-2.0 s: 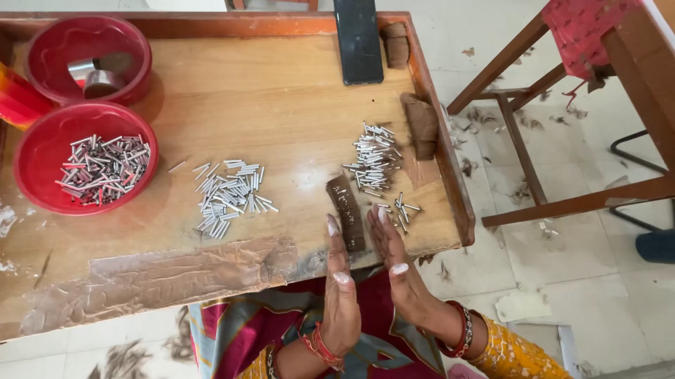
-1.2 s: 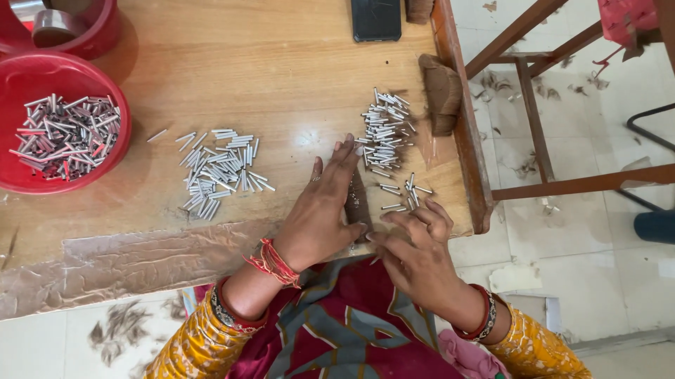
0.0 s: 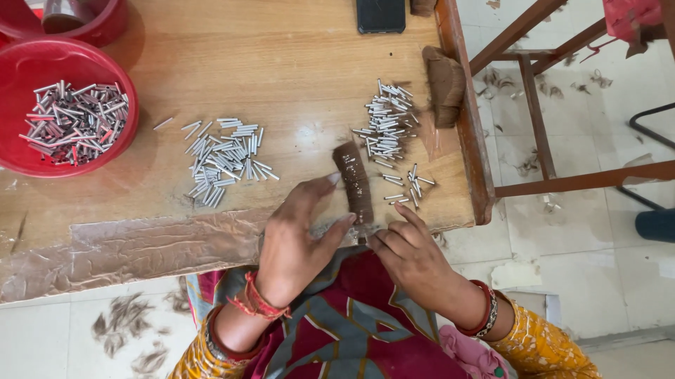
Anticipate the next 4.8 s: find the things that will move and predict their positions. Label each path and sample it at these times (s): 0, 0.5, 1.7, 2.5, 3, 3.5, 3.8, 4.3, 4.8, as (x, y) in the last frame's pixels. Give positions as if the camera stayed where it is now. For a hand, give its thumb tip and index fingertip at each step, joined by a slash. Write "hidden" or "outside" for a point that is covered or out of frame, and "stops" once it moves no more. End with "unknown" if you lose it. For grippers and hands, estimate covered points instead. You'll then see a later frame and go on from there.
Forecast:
small silver metal tube: hidden hidden hidden (380, 270) (375, 259) (378, 264) (380, 267) (381, 273) (398, 205)
left hand: (347, 219)/(328, 181) (358, 265)/(360, 261) (267, 189)/(273, 172) (369, 262)/(366, 253) (359, 254)/(355, 249) (363, 261)/(359, 254) (364, 262)/(359, 251) (368, 271)/(363, 262) (359, 221)/(355, 208)
right hand: (384, 256)/(371, 239) (381, 272)/(379, 258) (394, 266)/(383, 253) (388, 276)/(387, 265) (386, 265)/(380, 251) (384, 277)/(381, 246) (393, 274)/(385, 256) (393, 282)/(384, 262) (410, 224)/(402, 209)

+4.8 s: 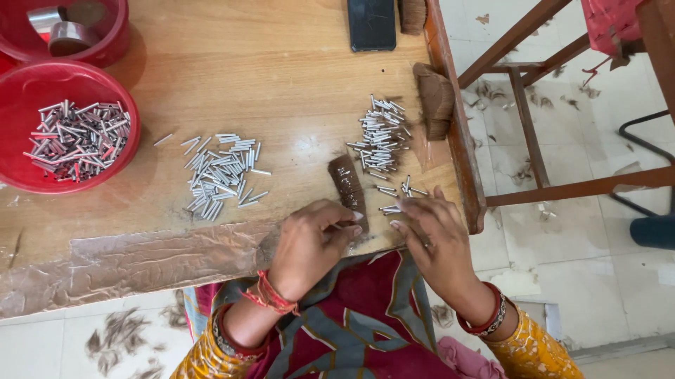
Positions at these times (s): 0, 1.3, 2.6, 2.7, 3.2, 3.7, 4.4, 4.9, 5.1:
small silver metal tube: (258, 196) (258, 196) (258, 196) (258, 196) (309, 225) (365, 257) (377, 276) (370, 264) (369, 267)
left hand: (353, 228)/(349, 216) (358, 230)/(353, 209) (364, 275)/(365, 274) (365, 276)/(366, 275) (263, 193)/(258, 192) (353, 262)/(356, 248) (361, 267)/(360, 264) (356, 260)/(350, 252) (357, 260)/(353, 254)
right hand: (404, 231)/(395, 216) (378, 257)/(370, 249) (379, 284)/(373, 263) (382, 283)/(373, 268) (387, 271)/(376, 259) (388, 275)/(382, 263) (381, 281)/(381, 270) (381, 269)/(376, 257) (383, 273)/(375, 258)

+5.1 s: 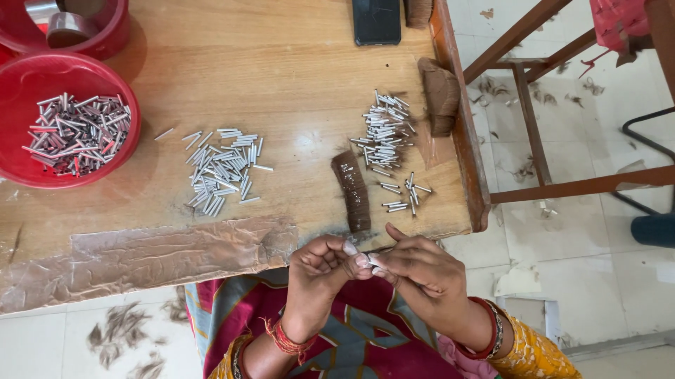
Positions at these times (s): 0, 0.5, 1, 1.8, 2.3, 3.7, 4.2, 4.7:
left hand: (358, 257)/(355, 252) (361, 266)/(355, 256) (364, 266)/(362, 260) (358, 226)/(358, 216) (360, 232)/(356, 215) (358, 265)/(357, 262) (358, 275)/(367, 272) (247, 209)/(247, 200)
right hand: (385, 271)/(377, 256) (384, 285)/(383, 248) (394, 280)/(381, 264) (393, 246)/(370, 237) (378, 248)/(371, 240) (378, 273)/(374, 262) (388, 276)/(377, 261) (385, 268)/(375, 253)

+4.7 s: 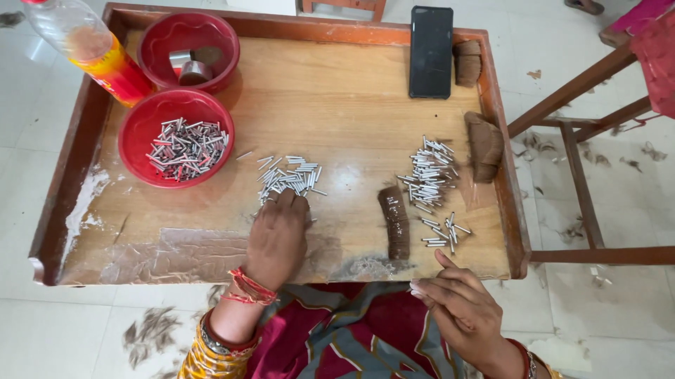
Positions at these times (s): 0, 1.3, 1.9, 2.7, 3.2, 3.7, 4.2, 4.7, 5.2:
small silver metal tube: hidden (413, 284) (416, 286) (418, 294) (435, 240) hidden hidden hidden hidden
left hand: (302, 222)/(303, 215) (399, 276)/(396, 270) (401, 285)/(396, 276) (401, 288)/(397, 280) (398, 253)/(395, 242) (399, 252)/(399, 244) (398, 253)/(398, 240) (399, 251)/(401, 231) (381, 265)/(372, 255)
right hand: (423, 292)/(416, 276) (423, 289)/(420, 276) (420, 297)/(420, 271) (427, 303)/(421, 283) (441, 254)/(439, 241) (432, 273)/(411, 261) (415, 271)/(409, 265) (416, 279)/(411, 270) (414, 287)/(407, 270)

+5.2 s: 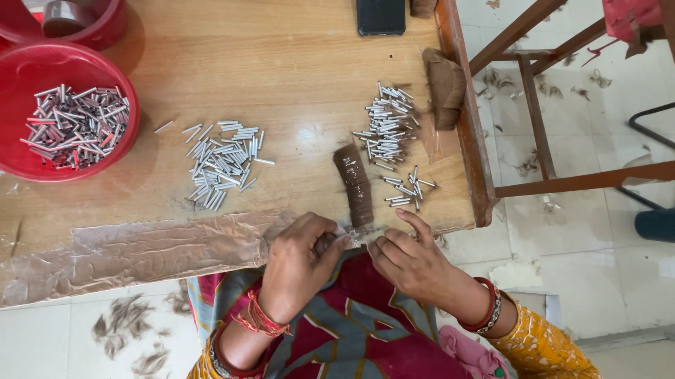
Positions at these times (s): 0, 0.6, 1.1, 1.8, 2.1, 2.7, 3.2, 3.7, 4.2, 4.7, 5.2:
small silver metal tube: (248, 184) (248, 184) (248, 184) (365, 237) (380, 266) (376, 265) (376, 258) (381, 260) (381, 270) (395, 202) hidden
left hand: (344, 242)/(333, 232) (365, 265)/(364, 263) (350, 263)/(351, 259) (341, 243)/(344, 229) (366, 257)/(363, 246) (365, 256)/(365, 252) (362, 254)/(358, 247) (368, 258)/(363, 249) (367, 264)/(358, 260) (361, 215)/(358, 204) (361, 220)/(358, 208)
right hand: (381, 259)/(373, 242) (381, 275)/(379, 255) (384, 271)/(373, 259) (388, 266)/(383, 255) (390, 273)/(390, 263) (382, 269)/(382, 258) (381, 267)/(378, 244) (392, 269)/(384, 250) (394, 276)/(383, 260) (404, 232)/(387, 222) (384, 244)/(372, 235)

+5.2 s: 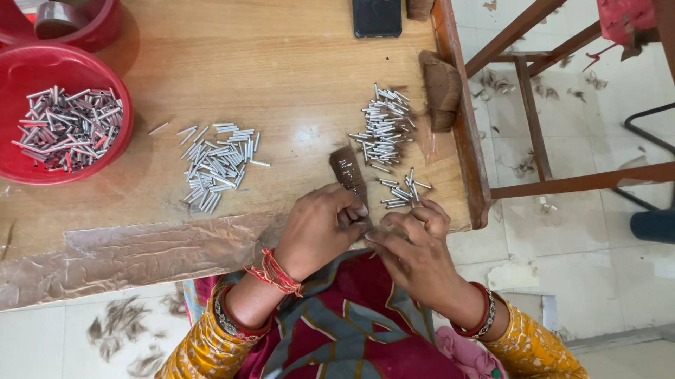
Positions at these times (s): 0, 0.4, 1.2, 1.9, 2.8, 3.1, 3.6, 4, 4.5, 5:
small silver metal tube: (259, 163) (259, 163) (259, 163) (259, 163) (339, 218) (369, 238) (381, 271) (375, 262) stops
left hand: (360, 224)/(358, 212) (362, 232)/(358, 216) (333, 234)/(319, 225) (363, 268)/(359, 265) (249, 173)/(254, 158) (354, 250)/(360, 234) (367, 260)/(365, 250) (361, 254)/(357, 246) stops
right hand: (383, 248)/(372, 239) (381, 248)/(371, 239) (379, 259)/(368, 243) (379, 280)/(375, 259) (393, 266)/(378, 253) (394, 267)/(386, 257) (388, 276)/(387, 266) (382, 268)/(379, 254) (380, 270)/(378, 244) (392, 272)/(384, 252)

